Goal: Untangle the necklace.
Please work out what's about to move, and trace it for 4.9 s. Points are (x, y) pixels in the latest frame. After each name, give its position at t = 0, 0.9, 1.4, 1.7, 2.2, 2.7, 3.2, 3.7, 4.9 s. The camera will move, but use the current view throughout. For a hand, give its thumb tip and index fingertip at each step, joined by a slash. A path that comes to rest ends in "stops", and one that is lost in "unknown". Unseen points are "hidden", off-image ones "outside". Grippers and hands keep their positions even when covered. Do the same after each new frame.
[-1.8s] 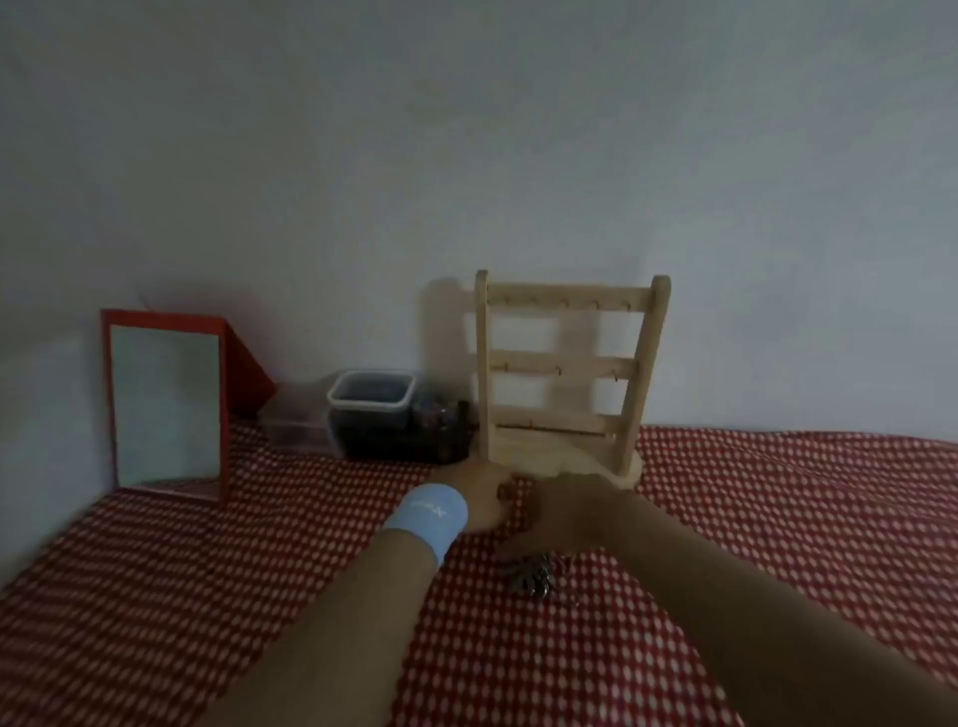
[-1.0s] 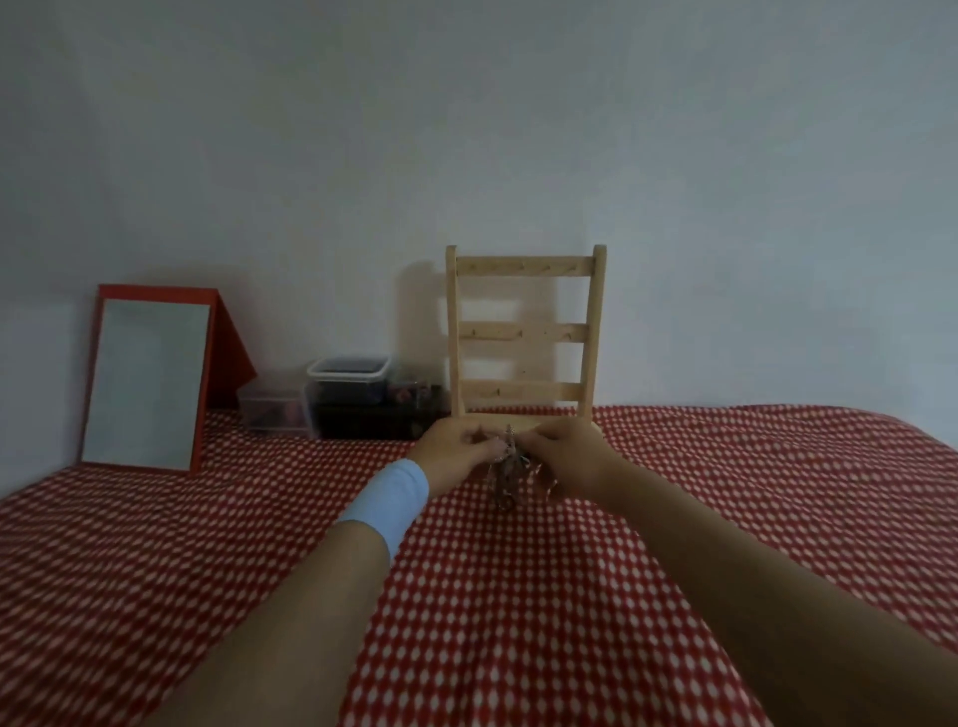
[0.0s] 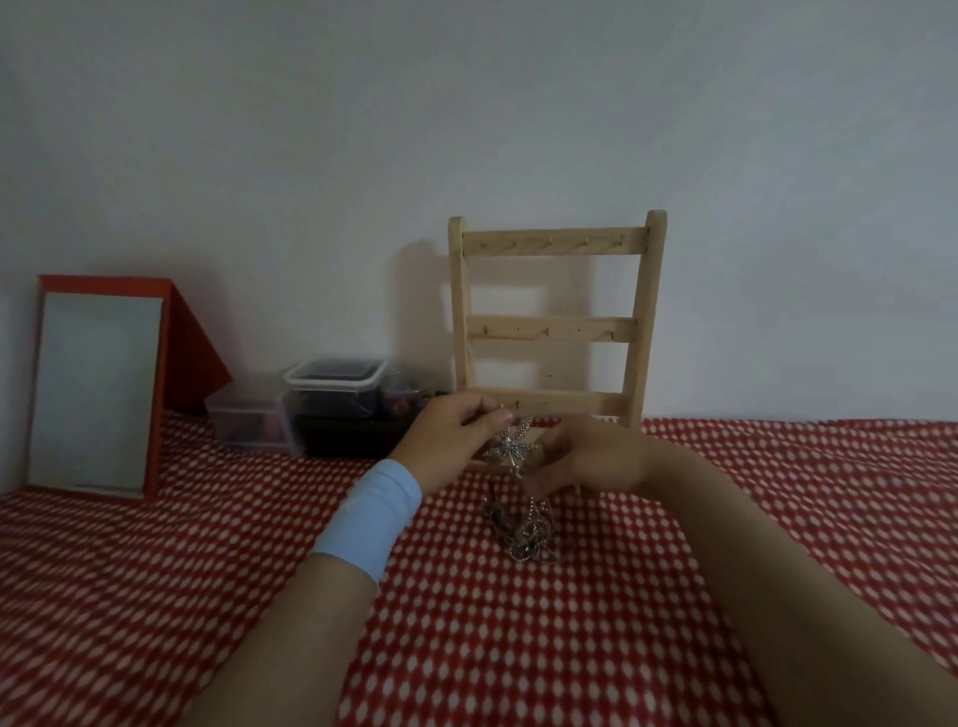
silver chain necklace with flower pendant: (519, 507) (521, 511) (516, 496) (505, 494) (466, 494) (493, 508) (466, 487) (490, 487) (502, 471)
left hand: (507, 412)/(510, 427) (499, 424)/(500, 453) (512, 411)/(523, 410) (523, 449)/(534, 477) (486, 450)/(480, 483) (530, 442)/(534, 476) (506, 423)/(487, 436) (504, 439)/(506, 443) (505, 411)/(507, 409)
right hand: (521, 486)/(524, 490) (526, 450)/(529, 460) (521, 419)/(520, 429) (524, 399)/(526, 410) (560, 448)/(550, 428) (513, 484)/(491, 452) (496, 456)/(495, 468) (514, 434)/(525, 462) (523, 428)/(523, 449)

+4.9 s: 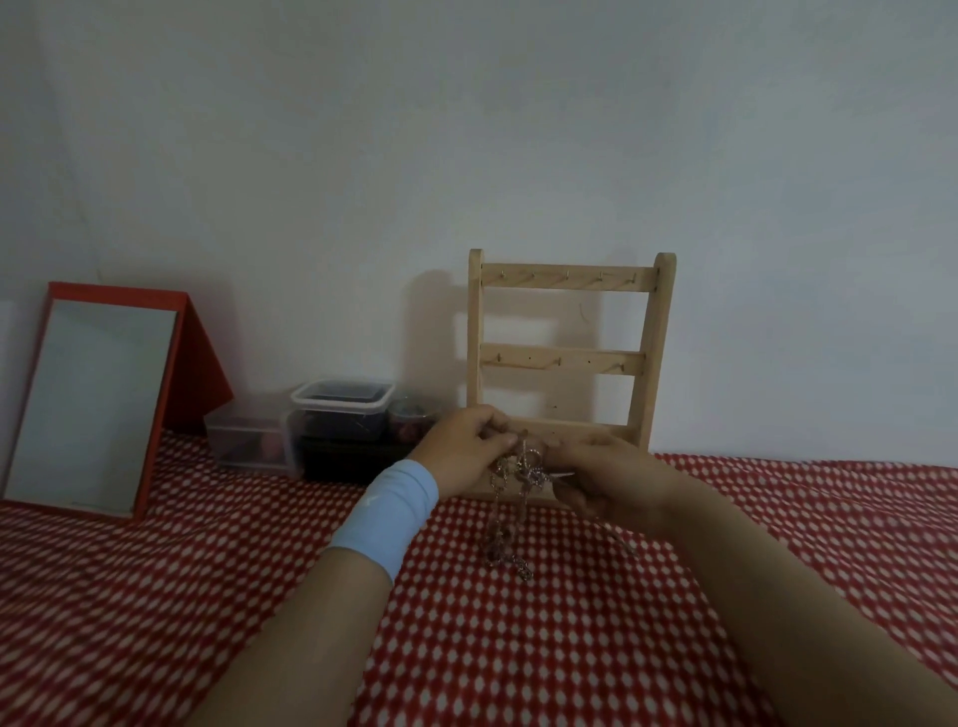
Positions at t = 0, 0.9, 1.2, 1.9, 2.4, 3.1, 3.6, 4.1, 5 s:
silver chain necklace with flower pendant: (513, 498) (509, 498) (514, 493) (517, 496) (516, 500) (506, 501) (511, 511) (509, 514) (509, 472)
left hand: (516, 438)/(517, 437) (520, 426)/(532, 460) (521, 464)/(538, 467) (513, 477)/(507, 454) (526, 481)/(537, 457) (517, 464)/(527, 449) (532, 442)/(531, 452) (544, 447)/(519, 467) (500, 381)/(516, 401)
right hand: (536, 455)/(536, 476) (536, 467)/(539, 477) (537, 455)/(540, 465) (538, 439)/(541, 471) (546, 441)/(542, 440) (531, 460)/(527, 466) (549, 467)/(531, 455) (555, 457)/(544, 464) (521, 491)/(509, 471)

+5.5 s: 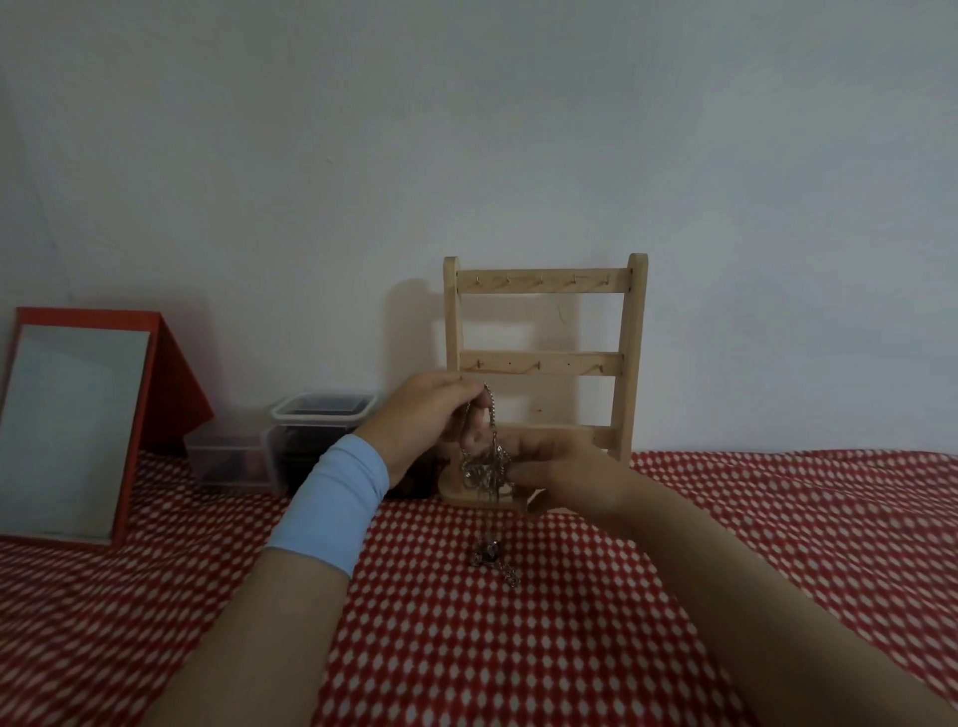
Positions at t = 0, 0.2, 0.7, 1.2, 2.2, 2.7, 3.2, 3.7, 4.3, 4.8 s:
silver chain necklace with flower pendant: (489, 480) (492, 481) (481, 475) (490, 482) (480, 544) (488, 547) (492, 528) (501, 526) (501, 514) (516, 519)
left hand: (480, 387)/(490, 412) (494, 415)/(490, 421) (488, 389)/(498, 401) (493, 399)/(491, 419) (502, 493)/(497, 515) (512, 515)/(519, 523) (506, 472)/(514, 464) (502, 462)/(512, 450) (511, 418)/(522, 446) (522, 498)/(505, 519)
right hand: (511, 469)/(487, 469) (521, 458)/(514, 478) (522, 464)/(488, 441) (515, 435)/(515, 441) (551, 509)/(542, 491) (521, 493)/(519, 509) (507, 492)/(482, 484) (502, 475)/(514, 497) (504, 474)/(508, 483) (544, 452)/(543, 465)

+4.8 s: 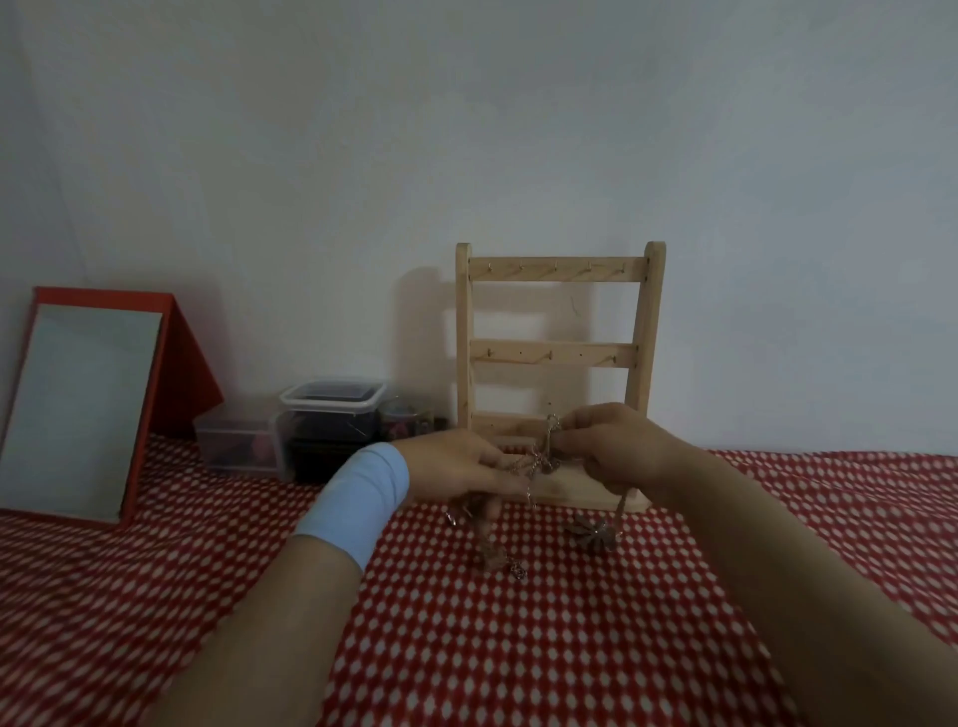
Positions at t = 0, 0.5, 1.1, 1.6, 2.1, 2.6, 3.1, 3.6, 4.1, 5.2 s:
silver chain necklace with flower pendant: (524, 510) (568, 541) (584, 539) stops
left hand: (531, 488)/(512, 509) (484, 526)/(497, 498) (468, 487)/(464, 486) (489, 435)/(483, 463) (494, 428)/(489, 460) (508, 463)/(514, 449) (492, 432)/(498, 439) (490, 431)/(495, 434) (494, 414)/(501, 419) (487, 438)/(495, 449)
right hand: (554, 443)/(553, 457) (546, 499)/(526, 486) (513, 483)/(507, 493) (502, 459)/(497, 477) (507, 445)/(499, 464) (502, 433)/(496, 455) (501, 446)/(497, 459) (501, 427)/(497, 441) (524, 413)/(517, 425) (516, 433)/(517, 432)

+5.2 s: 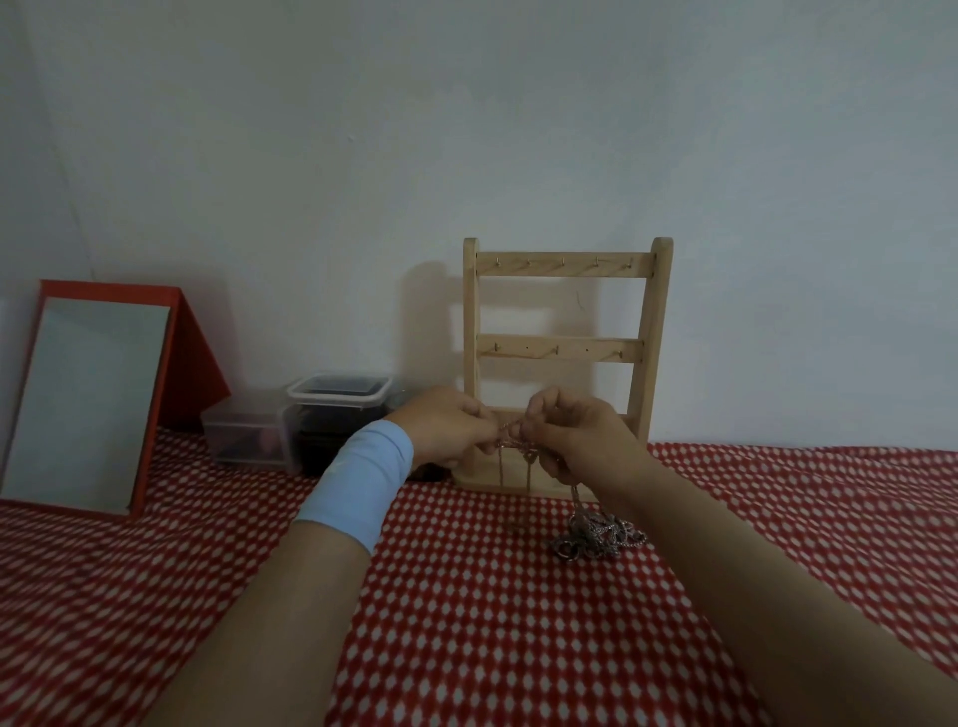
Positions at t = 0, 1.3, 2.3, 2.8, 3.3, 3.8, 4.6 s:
left hand: (494, 432)/(502, 443) (505, 468)/(507, 487) (519, 407)/(522, 419) (499, 391)/(493, 411) (501, 409)/(500, 428) (523, 432)/(523, 414) (515, 432)/(516, 458)
right hand: (523, 427)/(524, 426) (528, 404)/(523, 427) (530, 396)/(524, 420) (516, 417)/(498, 442) (519, 444)/(519, 457) (527, 432)/(516, 445) (527, 443)/(526, 441)

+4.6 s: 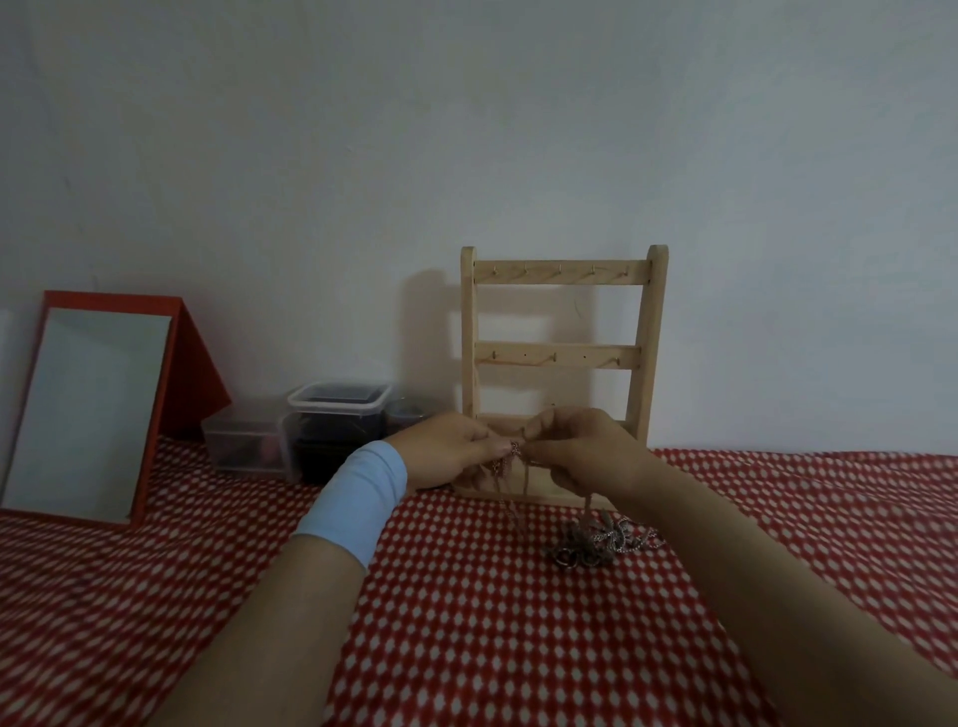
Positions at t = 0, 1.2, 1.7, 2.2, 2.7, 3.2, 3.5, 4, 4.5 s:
left hand: (513, 439)/(515, 465) (513, 444)/(523, 438) (512, 456)/(511, 452) (495, 436)/(497, 443) (510, 440)/(512, 442) (487, 447)/(513, 462) (463, 456)/(488, 477) (505, 453)/(481, 493) (493, 484)/(459, 489)
right hand: (526, 451)/(524, 448) (519, 427)/(516, 453) (518, 430)/(521, 457) (512, 451)/(505, 462) (520, 452)/(511, 456) (525, 442)/(521, 477) (520, 440)/(507, 468) (525, 427)/(524, 455) (537, 468)/(532, 461)

